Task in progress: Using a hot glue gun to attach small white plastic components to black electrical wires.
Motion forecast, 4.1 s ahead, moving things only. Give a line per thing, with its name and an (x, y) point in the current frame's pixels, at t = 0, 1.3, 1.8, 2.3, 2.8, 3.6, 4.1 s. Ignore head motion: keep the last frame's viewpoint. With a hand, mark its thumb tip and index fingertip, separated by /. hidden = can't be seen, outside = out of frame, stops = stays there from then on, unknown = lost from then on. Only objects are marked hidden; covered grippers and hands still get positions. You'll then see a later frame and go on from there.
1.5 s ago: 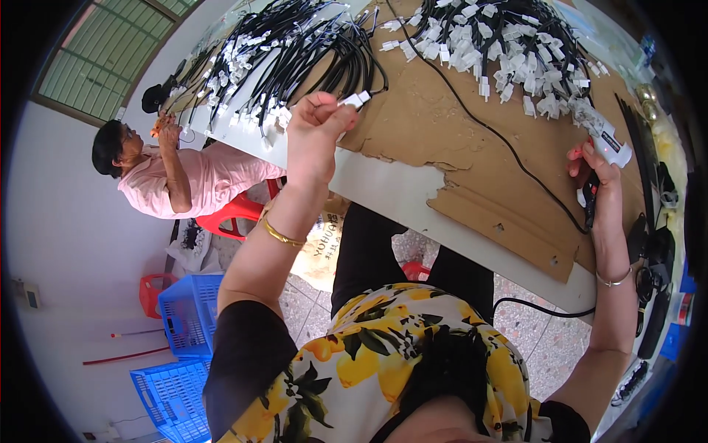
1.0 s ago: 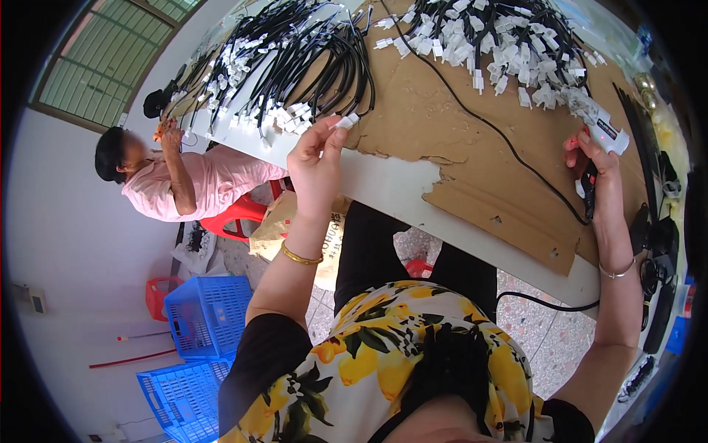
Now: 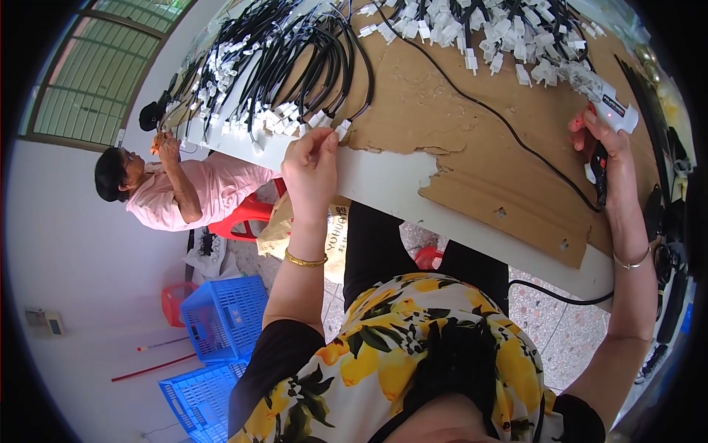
left hand: (332, 135)/(328, 133) (338, 112)/(334, 92) (337, 132)/(329, 112) (325, 123)/(313, 110) (387, 19)/(387, 16) outside/(421, 4) unknown
right hand: (591, 114)/(582, 112) (591, 116)/(581, 118) (590, 117)/(580, 117) (588, 112)/(579, 119) (587, 119)/(580, 123) (582, 118)/(575, 125) (579, 117)/(573, 121)

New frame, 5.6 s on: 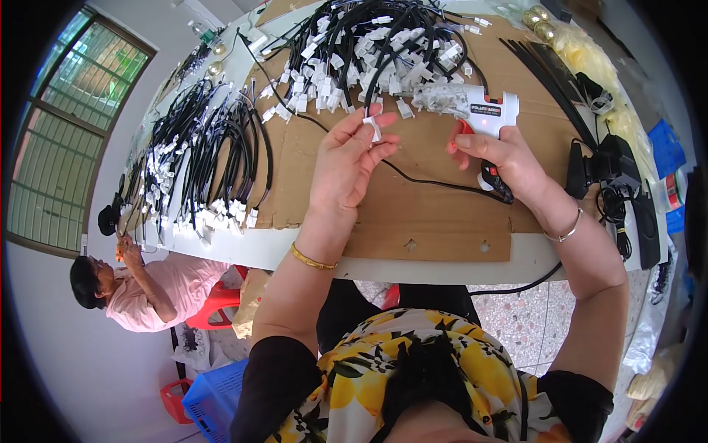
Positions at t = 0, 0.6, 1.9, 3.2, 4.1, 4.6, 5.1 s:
white hot glue gun: (483, 115) (489, 112) (485, 113) (468, 137) (462, 140) stops
black wire with white connector: (384, 62) (334, 43) (347, 47) (371, 60) stops
left hand: (369, 123)/(377, 108) (320, 87)/(332, 80) (372, 114)/(371, 98) (382, 140)/(374, 125) stops
right hand: (464, 138)/(457, 140) (469, 133)/(461, 136) (466, 136)/(458, 140) (450, 166)/(445, 149) (447, 172)/(444, 148) stops

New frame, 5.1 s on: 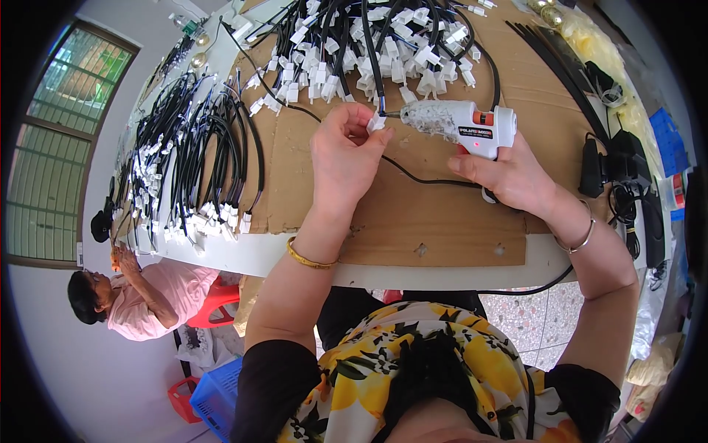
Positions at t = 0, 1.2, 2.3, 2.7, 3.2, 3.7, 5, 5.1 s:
white hot glue gun: (473, 133) (478, 124) (480, 119) (477, 122) stops
black wire with white connector: (370, 44) (384, 43) (380, 42) (380, 44) (394, 45) (380, 46) (388, 43) (388, 43)
right hand: (454, 168)/(452, 141) (458, 157)/(460, 138) (464, 152)/(458, 140) (460, 157)/(456, 144) (455, 157)/(458, 137) stops

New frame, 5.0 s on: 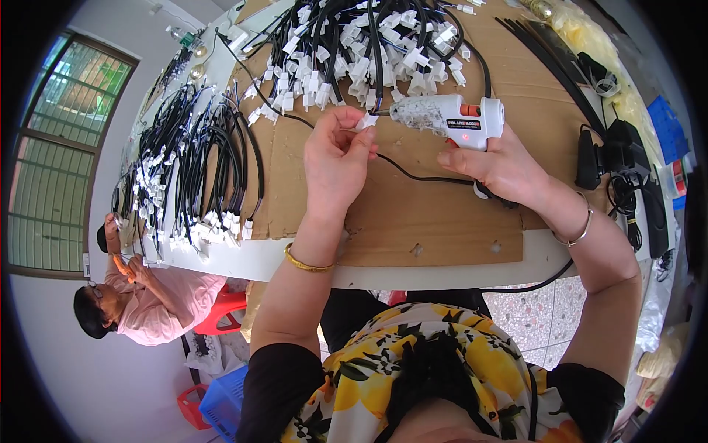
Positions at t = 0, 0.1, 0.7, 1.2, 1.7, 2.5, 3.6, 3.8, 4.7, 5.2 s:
black wire with white connector: (376, 49) (377, 49) (388, 51) (383, 49) (378, 48) (395, 49) (401, 51) (400, 51) (393, 44) (395, 44)

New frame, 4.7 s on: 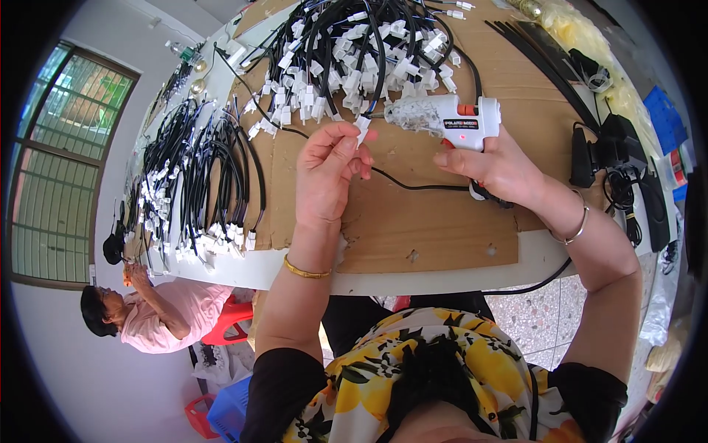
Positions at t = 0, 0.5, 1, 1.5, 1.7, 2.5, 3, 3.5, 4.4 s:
white hot glue gun: (459, 125) (456, 125) (456, 124) (456, 124) (455, 125) (454, 125) (454, 125) (478, 107) (468, 115)
black wire with white connector: (382, 55) (384, 56) (380, 55) (377, 54) (378, 54) (378, 57) (376, 56) (368, 50) (381, 53)
right hand: (446, 163)/(437, 132) (442, 160)/(439, 135) (443, 161)/(438, 135) (442, 160)/(439, 136) (441, 160)/(438, 136) (441, 162)/(434, 137) (440, 162)/(432, 135) (458, 133)/(460, 145) (452, 145)/(456, 154)

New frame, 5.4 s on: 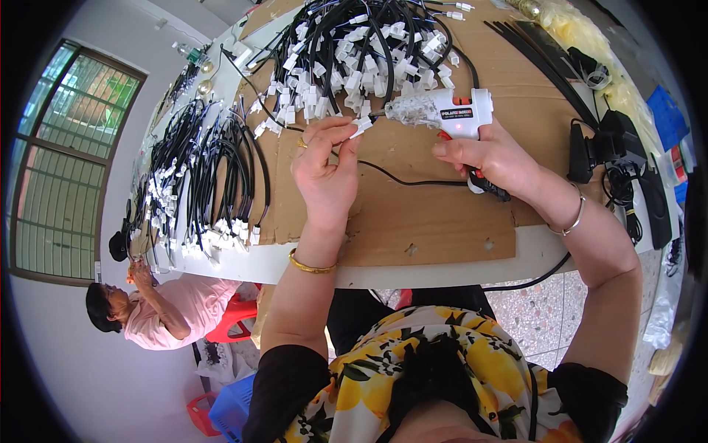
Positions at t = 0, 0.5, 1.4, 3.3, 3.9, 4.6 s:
white hot glue gun: (455, 117) (453, 118) (455, 116) (458, 112) (462, 113) (484, 91)
black wire with white connector: (388, 58) (396, 58) (396, 59) (381, 56) (388, 57) (362, 58)
left hand: (357, 138)/(352, 132) (354, 138)/(351, 133) (354, 138)/(351, 133) (339, 127)/(330, 116) (346, 135)/(342, 125) (334, 126)/(347, 122)
right hand: (441, 147)/(444, 147) (440, 151)/(442, 143) (441, 147)/(446, 146) (444, 144)/(448, 148) (447, 149)/(439, 138) (467, 111)/(458, 119)

